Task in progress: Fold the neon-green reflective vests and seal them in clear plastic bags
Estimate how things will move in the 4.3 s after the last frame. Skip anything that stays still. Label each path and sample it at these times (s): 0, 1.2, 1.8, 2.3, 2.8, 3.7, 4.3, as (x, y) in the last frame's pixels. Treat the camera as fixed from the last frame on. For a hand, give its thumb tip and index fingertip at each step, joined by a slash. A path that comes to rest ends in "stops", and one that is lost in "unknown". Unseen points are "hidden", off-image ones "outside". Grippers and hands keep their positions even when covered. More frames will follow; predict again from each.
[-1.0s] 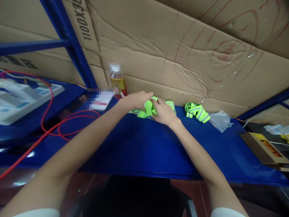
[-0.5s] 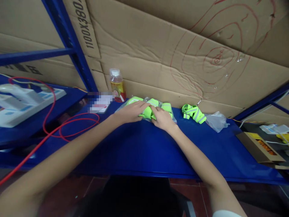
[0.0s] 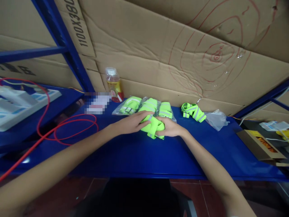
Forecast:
neon-green reflective vest: (153, 126) (154, 129) (152, 128) (153, 131) (152, 130) (153, 124) (145, 123)
left hand: (150, 122)/(154, 114) (144, 126)/(154, 127) (144, 126)/(153, 126) (145, 127)/(152, 127) (144, 126)/(146, 130) (151, 131)/(151, 121) (143, 113)/(145, 113)
right hand: (156, 133)/(151, 123) (154, 137)/(153, 120) (154, 138)/(153, 140) (156, 129)/(156, 131) (157, 133)/(154, 132) (158, 132)/(158, 125) (149, 128)/(154, 127)

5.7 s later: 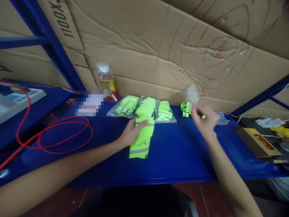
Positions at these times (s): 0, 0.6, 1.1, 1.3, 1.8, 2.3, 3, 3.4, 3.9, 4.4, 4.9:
neon-green reflective vest: (142, 139) (140, 142) (139, 141) (139, 140) (139, 137) (139, 136) (137, 131) (138, 132) (144, 124) (144, 126) (146, 124)
clear plastic bag: (193, 96) (147, 107) (148, 107) (148, 105) (148, 101) (150, 100) (152, 106) (150, 104) (149, 104) (144, 104) (141, 104)
left hand: (149, 121)/(148, 123) (154, 131)/(152, 132) (153, 127)/(151, 125) (151, 125)/(150, 121) (149, 120)/(147, 119) (150, 124)/(147, 117) (146, 119)/(137, 107) (140, 117)/(131, 116) (142, 116)/(136, 116) (142, 116)/(134, 117) (140, 116)/(135, 117)
right hand: (195, 109)/(192, 109) (152, 121)/(148, 121) (155, 126)/(148, 122) (157, 125)/(151, 121) (158, 123)/(155, 120) (156, 124)/(155, 114) (154, 128)/(149, 118) (142, 145)/(145, 117) (145, 135)/(151, 113) (147, 139)/(148, 114) (149, 128)/(150, 114)

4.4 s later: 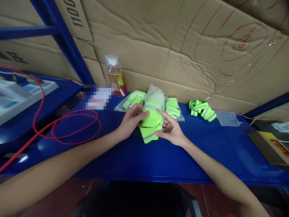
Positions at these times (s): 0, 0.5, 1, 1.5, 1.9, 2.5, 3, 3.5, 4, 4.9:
neon-green reflective vest: (152, 123) (153, 120) (157, 118) (155, 117) (153, 117) (155, 124) (154, 120) (151, 117) (155, 114) (156, 113)
clear plastic bag: (154, 100) (150, 100) (152, 102) (148, 103) (146, 104) (148, 108) (147, 112) (147, 110) (155, 113) (156, 113)
left hand: (151, 112)/(142, 113) (148, 112)/(143, 113) (148, 124)/(156, 109) (149, 121)/(154, 110) (150, 123)/(153, 113) (152, 127)/(159, 121) (150, 127)/(157, 124) (154, 137)/(158, 125) (151, 124)/(155, 114) (150, 120)/(150, 121)
right hand: (155, 136)/(156, 110) (157, 125)/(158, 110) (160, 123)/(164, 109) (162, 120)/(163, 106) (162, 121)/(159, 110) (161, 123)/(165, 122) (164, 121)/(161, 118) (165, 127)/(164, 125) (158, 125)/(162, 109) (163, 124)/(160, 114)

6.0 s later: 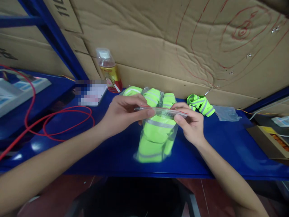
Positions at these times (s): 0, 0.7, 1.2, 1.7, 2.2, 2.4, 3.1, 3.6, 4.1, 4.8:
neon-green reflective vest: (157, 137) (154, 140) (154, 139) (154, 150) (155, 154) (155, 156) (157, 155) (157, 155) (159, 157) (160, 159)
clear plastic bag: (156, 136) (154, 139) (153, 138) (154, 149) (155, 153) (155, 155) (157, 154) (157, 154) (158, 155) (159, 158)
left hand: (155, 113)/(151, 114) (149, 114)/(145, 120) (149, 114)/(144, 119) (154, 125)/(151, 129) (154, 127)/(153, 131) (155, 129)/(154, 134) (156, 130)/(151, 132) (156, 128)/(153, 129) (158, 128)/(154, 131) (159, 131)/(156, 133)
right hand: (173, 117)/(169, 114) (167, 116)/(166, 120) (167, 116)/(166, 119) (163, 121)/(163, 124) (161, 125)/(162, 128) (160, 129)/(161, 130) (160, 132)/(161, 131) (159, 131)/(160, 132) (159, 131)/(160, 133) (158, 133)/(159, 135)

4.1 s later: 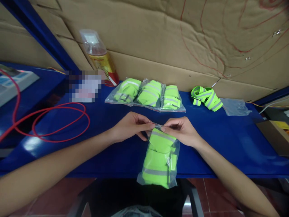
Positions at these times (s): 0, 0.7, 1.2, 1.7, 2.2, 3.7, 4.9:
neon-green reflective vest: (160, 158) (162, 161) (163, 163) (159, 156) (158, 145) (166, 92) (166, 92)
clear plastic bag: (159, 157) (161, 160) (162, 162) (159, 155) (157, 143) (166, 92) (166, 92)
clear plastic bag: (236, 107) (236, 107) (236, 107) (236, 107) (236, 107) hidden (144, 91)
left hand: (159, 127)/(155, 129) (160, 130)/(157, 131) (162, 131)/(158, 132) (159, 126)/(156, 127) (146, 107)/(155, 118) (153, 128)/(157, 124) (143, 105)/(136, 93)
right hand: (160, 130)/(162, 131) (159, 132)/(161, 134) (160, 131)/(160, 133) (160, 131)/(162, 132) (172, 120)/(175, 135) unknown

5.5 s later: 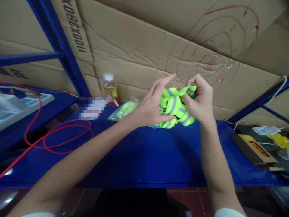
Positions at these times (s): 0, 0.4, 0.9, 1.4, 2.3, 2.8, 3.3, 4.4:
neon-green reflective vest: (177, 107) (164, 106) (166, 116) (160, 111) (158, 120) (155, 119) (150, 117) (154, 112)
left hand: (177, 119)/(177, 81) (169, 108)/(166, 94) (164, 90)/(158, 85) (162, 91)/(158, 90) (147, 98)/(150, 96) (141, 96)/(139, 94) (130, 77)/(129, 82) (139, 66)/(126, 69)
right hand: (182, 90)/(185, 90) (176, 98)/(179, 77) (173, 102)/(169, 88) (182, 92)/(172, 82) (188, 98)/(184, 90) (190, 101)/(191, 99) (192, 96)/(192, 94) (199, 89)/(198, 87)

